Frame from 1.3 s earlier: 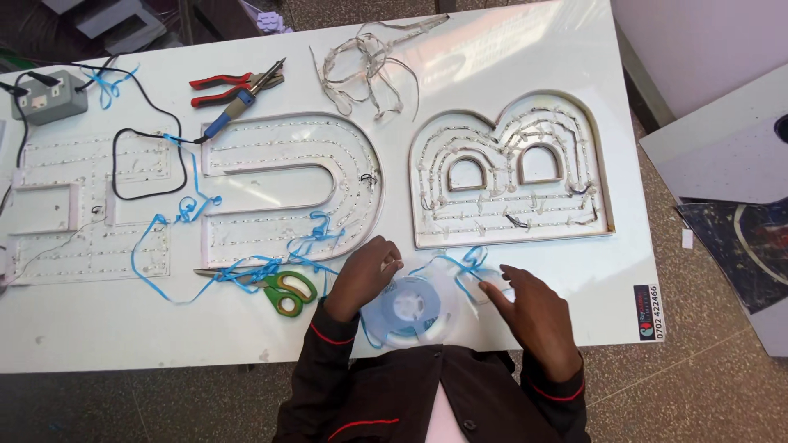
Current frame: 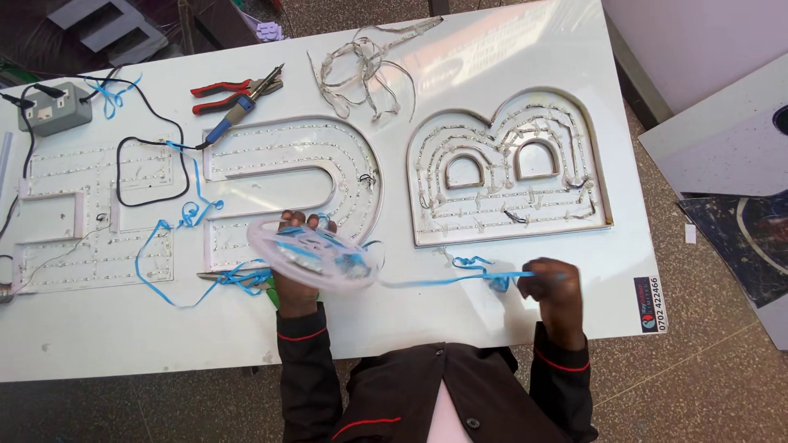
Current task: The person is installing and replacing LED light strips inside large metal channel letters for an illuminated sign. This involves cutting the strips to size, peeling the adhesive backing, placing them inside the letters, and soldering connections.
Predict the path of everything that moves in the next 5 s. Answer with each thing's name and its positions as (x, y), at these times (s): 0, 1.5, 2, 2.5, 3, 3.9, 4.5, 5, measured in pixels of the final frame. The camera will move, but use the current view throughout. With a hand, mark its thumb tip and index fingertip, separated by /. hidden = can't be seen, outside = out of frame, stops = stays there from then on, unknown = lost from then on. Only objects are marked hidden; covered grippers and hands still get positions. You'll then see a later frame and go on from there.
white plastic LED strip reel: (313, 256) (338, 259) (330, 267) (352, 267) (362, 271) (259, 255) (338, 282) (308, 239)
tangle of blue backing tape: (478, 273) (476, 277) (465, 281) (473, 277) (463, 277) (403, 319) (453, 266) (382, 275)
left hand: (279, 231)/(285, 221) (361, 232)/(364, 222) (369, 236)/(371, 227) (380, 234)/(390, 220) (375, 237)/(395, 228) (292, 220)/(302, 219) (369, 253)/(381, 259) (296, 270)/(304, 259)
right hand: (545, 270)/(535, 282) (394, 305)/(396, 285) (446, 332)/(476, 332) (410, 297)/(404, 285) (418, 304)/(417, 308) (481, 373)/(486, 385) (381, 277)/(386, 272) (434, 265)/(426, 270)

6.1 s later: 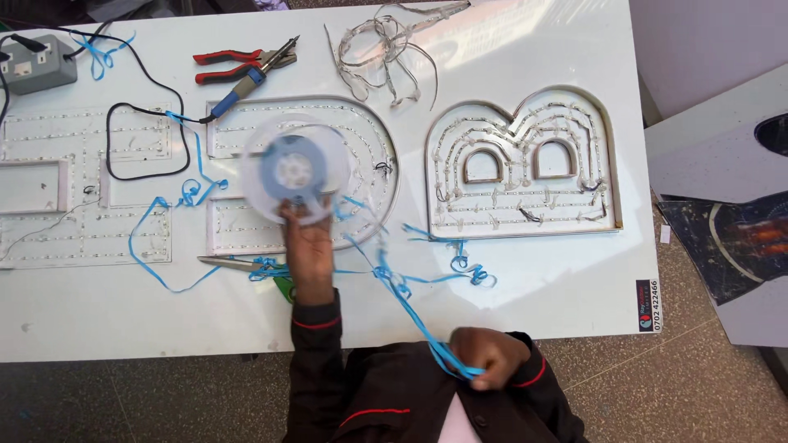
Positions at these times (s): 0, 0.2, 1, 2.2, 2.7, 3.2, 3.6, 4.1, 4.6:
white plastic LED strip reel: (294, 169) (253, 166) (318, 189) (361, 280) (354, 292) (362, 298) stops
tangle of blue backing tape: (412, 302) (425, 290) (432, 274) (485, 270) stops
white LED strip length: hidden hidden hidden (429, 253) (418, 275) (431, 268) (423, 275) (434, 269) (470, 276)
left hand: (287, 215)/(288, 202) (253, 209)/(250, 197) (336, 234)/(325, 240) (311, 261)/(324, 242) (344, 260)/(359, 236) (389, 260)/(408, 257) (396, 287)/(431, 249) (356, 242)/(371, 227) (462, 271)/(469, 280)
right hand: (476, 387)/(491, 366) (610, 398)/(608, 393) (424, 283)/(431, 310) (404, 251)/(398, 231) (472, 268)/(458, 267) (469, 274)/(464, 285) (443, 281)/(440, 293) (452, 262)/(449, 285) (470, 271)/(479, 279)

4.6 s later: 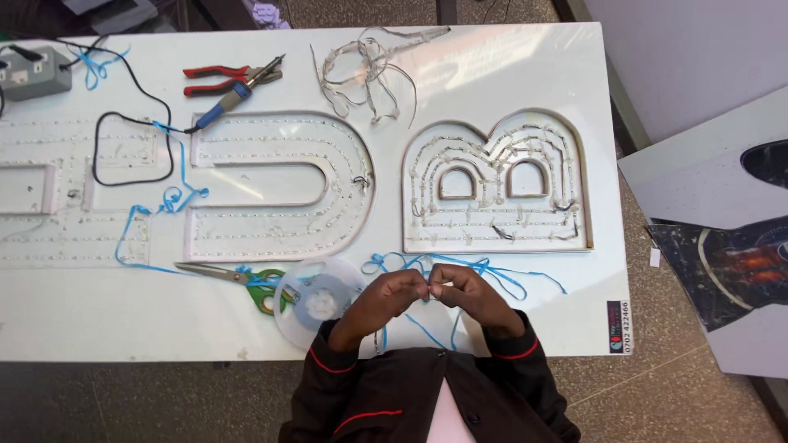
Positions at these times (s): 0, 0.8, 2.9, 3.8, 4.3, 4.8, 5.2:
white LED strip length: (428, 290) (478, 270) (466, 287) (420, 240) (468, 256) (454, 259) (457, 259)
left hand: (421, 285)/(427, 295) (413, 273)/(424, 269) (476, 278)/(472, 277) (416, 244)/(417, 230) (434, 249)/(427, 239) (423, 238)/(420, 240) (429, 236)/(427, 234)
right hand: (427, 286)/(436, 294) (532, 274)/(527, 256) (492, 396)/(493, 399) (419, 244)/(417, 235) (488, 257)/(484, 252) (475, 274)/(468, 269) (471, 276)/(463, 270)

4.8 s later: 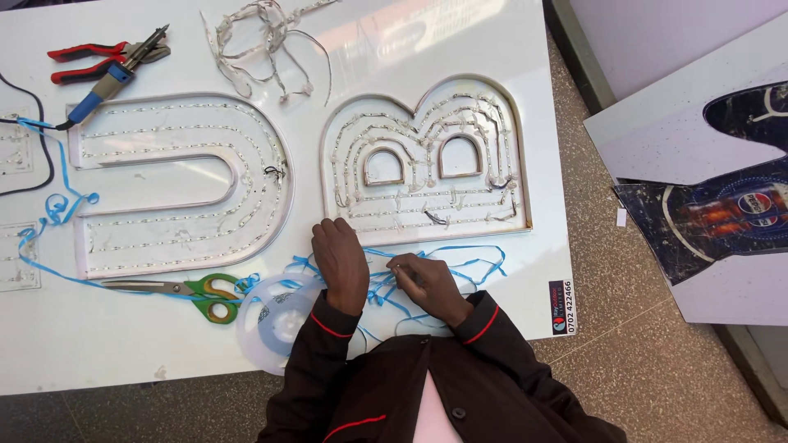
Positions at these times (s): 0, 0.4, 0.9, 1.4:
white LED strip length: (378, 253) (380, 254) (374, 265) (357, 281)
left hand: (346, 231)/(343, 234) (351, 230)/(348, 227) (362, 243)/(351, 234) (122, 106)/(105, 92)
right hand: (396, 270)/(389, 266) (393, 272)/(386, 266) (383, 278)/(375, 273) (380, 279)/(375, 273)

